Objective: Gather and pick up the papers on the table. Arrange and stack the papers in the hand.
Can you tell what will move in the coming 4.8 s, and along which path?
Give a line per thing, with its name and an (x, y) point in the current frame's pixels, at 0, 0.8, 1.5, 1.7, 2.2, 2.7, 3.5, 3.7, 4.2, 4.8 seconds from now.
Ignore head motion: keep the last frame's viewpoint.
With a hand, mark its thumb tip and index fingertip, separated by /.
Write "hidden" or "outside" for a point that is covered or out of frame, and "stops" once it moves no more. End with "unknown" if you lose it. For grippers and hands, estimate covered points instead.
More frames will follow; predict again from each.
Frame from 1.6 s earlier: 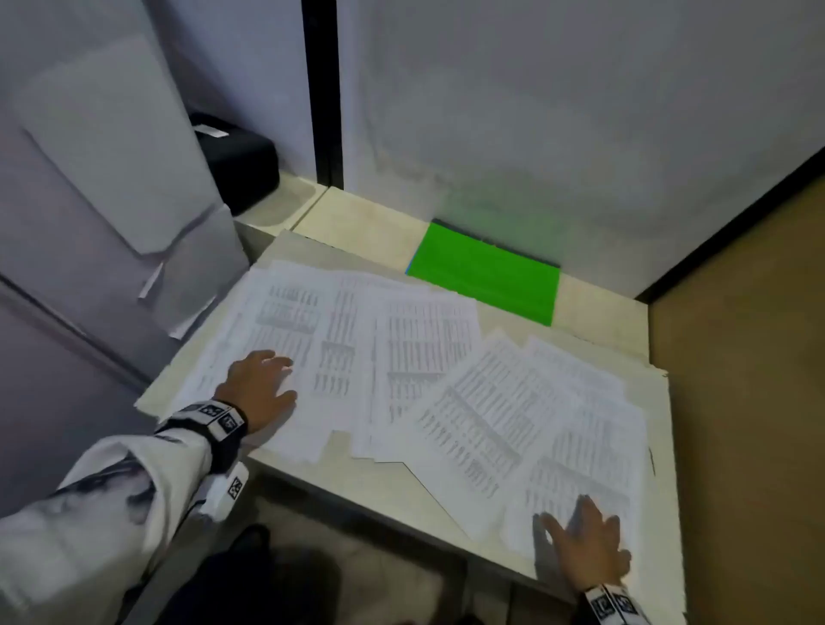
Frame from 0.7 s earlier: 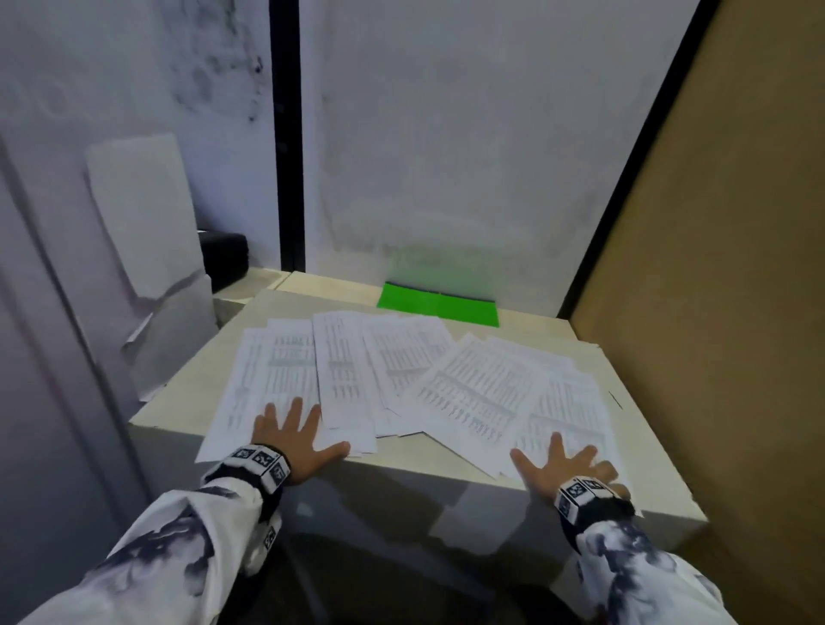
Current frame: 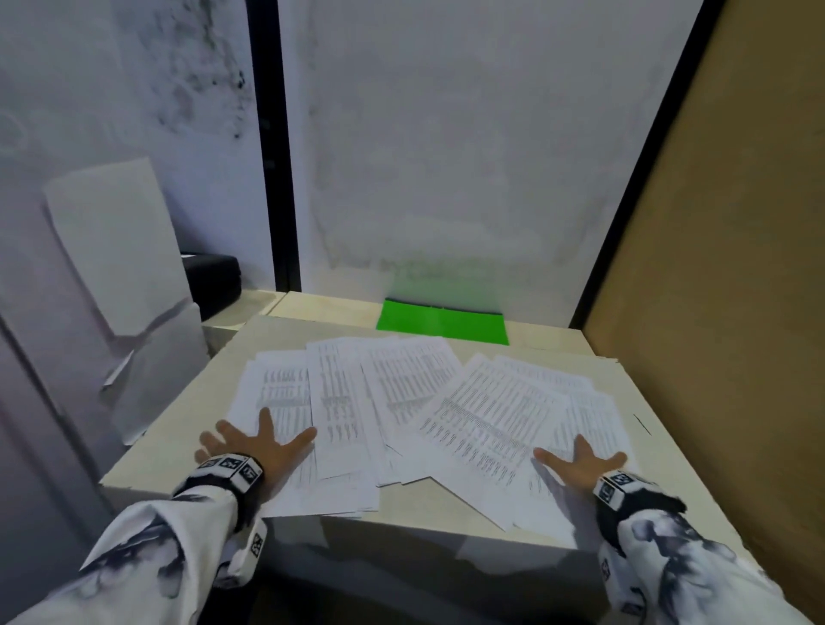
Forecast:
stack of printed papers: (458, 419) (422, 424) (428, 424) (428, 423) (436, 411) (440, 399) (433, 457) (435, 462) (438, 387) (457, 352)
small bunch of printed papers: (284, 419) (321, 430) (342, 428) (340, 386) stops
left hand: (312, 428)/(259, 409) (333, 402)/(308, 392) (366, 407)/(330, 378) (391, 417)/(349, 396) (401, 417)/(388, 402) (397, 407)/(400, 407) (396, 438)/(378, 395) (391, 439)/(396, 403) (385, 395)/(379, 335) (412, 350)/(386, 307)
right hand: (535, 457)/(584, 437) (478, 433)/(525, 425) (483, 433)/(535, 431) (472, 417)/(521, 435) (461, 423)/(490, 430) (497, 400)/(512, 428) (463, 440)/(473, 446) (478, 437)/(483, 433) (490, 394)/(494, 373) (504, 355)/(513, 330)

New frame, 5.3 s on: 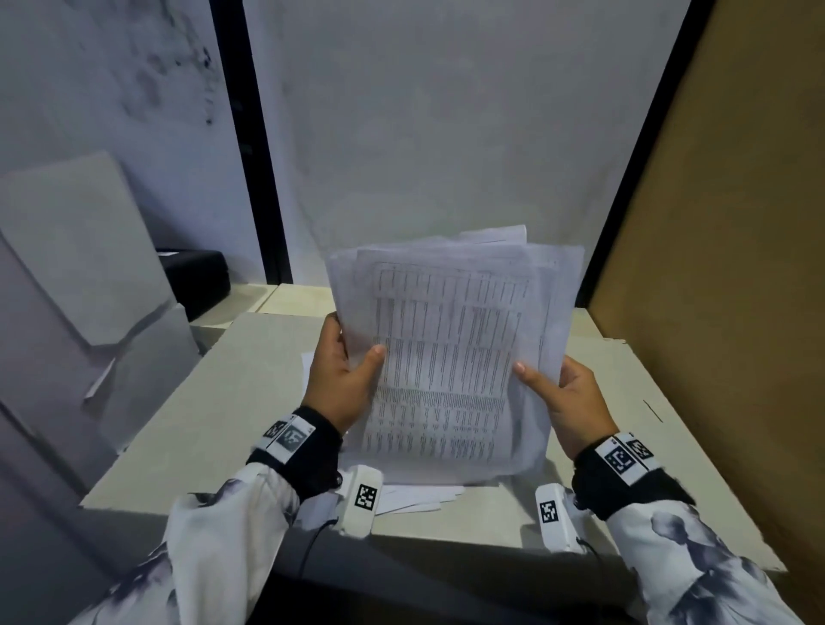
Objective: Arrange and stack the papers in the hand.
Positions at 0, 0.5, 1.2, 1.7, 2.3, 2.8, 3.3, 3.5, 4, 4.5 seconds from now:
stack of printed papers: (447, 358) (469, 358) (526, 348) (537, 353) (493, 316) (460, 358) (465, 331) (456, 351) (452, 358) (448, 357)
small bunch of printed papers: (400, 496) (400, 496) (376, 423) (377, 421) (387, 278) hidden hidden hidden hidden hidden
left hand: (380, 345)/(365, 310) (406, 339)/(396, 306) (376, 441)/(321, 377) (356, 416)/(338, 401) (393, 315)/(388, 297) (426, 376)/(402, 338) (404, 324)/(392, 306) (405, 328)/(378, 294) (412, 349)/(380, 317) (385, 352)/(379, 339)
right hand: (519, 366)/(513, 352) (510, 377)/(511, 344) (561, 351)/(591, 363) (571, 363)/(563, 352) (536, 340)/(533, 321) (494, 374)/(506, 339) (514, 345)/(515, 327) (519, 331)/(516, 324) (491, 339)/(495, 323) (496, 374)/(491, 355)

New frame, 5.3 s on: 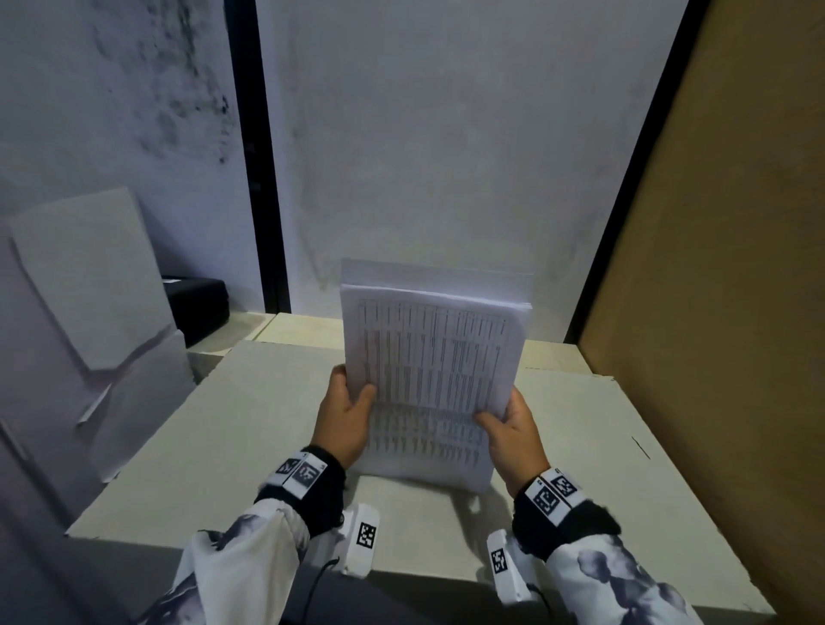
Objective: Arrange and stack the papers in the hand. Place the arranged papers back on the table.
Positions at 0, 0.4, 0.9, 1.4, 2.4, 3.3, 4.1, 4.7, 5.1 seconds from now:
stack of printed papers: (431, 384) (430, 385) (427, 392) (430, 385) (433, 393) (429, 385) (425, 389) (423, 386) (396, 394)
single printed sheet: hidden (438, 278) (405, 271) (293, 359) (433, 396) hidden hidden hidden hidden
left hand: (369, 380)/(368, 364) (364, 300)/(360, 287) (352, 171)/(349, 166) (272, 163)/(265, 160) (378, 288)/(353, 264) (382, 385)/(374, 373) (357, 413)/(369, 406) (368, 460)/(381, 439) (338, 458)/(351, 436)
right hand: (478, 414)/(477, 383) (471, 393)/(469, 377) (470, 385)/(465, 373) (471, 378)/(463, 370) (471, 386)/(467, 366) (468, 414)/(462, 385) (475, 449)/(460, 435) (464, 481)/(455, 472) (448, 480)/(432, 447)

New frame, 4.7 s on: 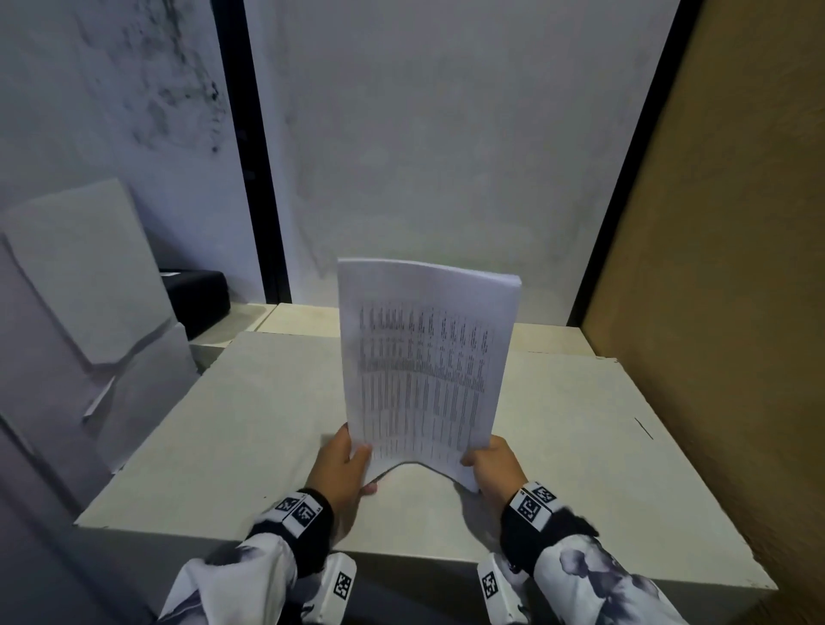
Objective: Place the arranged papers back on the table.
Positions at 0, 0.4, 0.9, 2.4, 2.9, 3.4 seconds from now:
stack of printed papers: (423, 371) (396, 380) (364, 432) (268, 421) stops
left hand: (369, 446)/(381, 425) (339, 445)/(352, 423) (288, 478)/(305, 467) (196, 458)/(177, 452) (308, 521)/(284, 451) (313, 525)/(285, 464)
right hand: (465, 464)/(457, 456) (449, 464)/(432, 431) (418, 496)/(420, 479) (311, 489)/(318, 492) (448, 513)/(449, 490) (516, 548)/(540, 508)

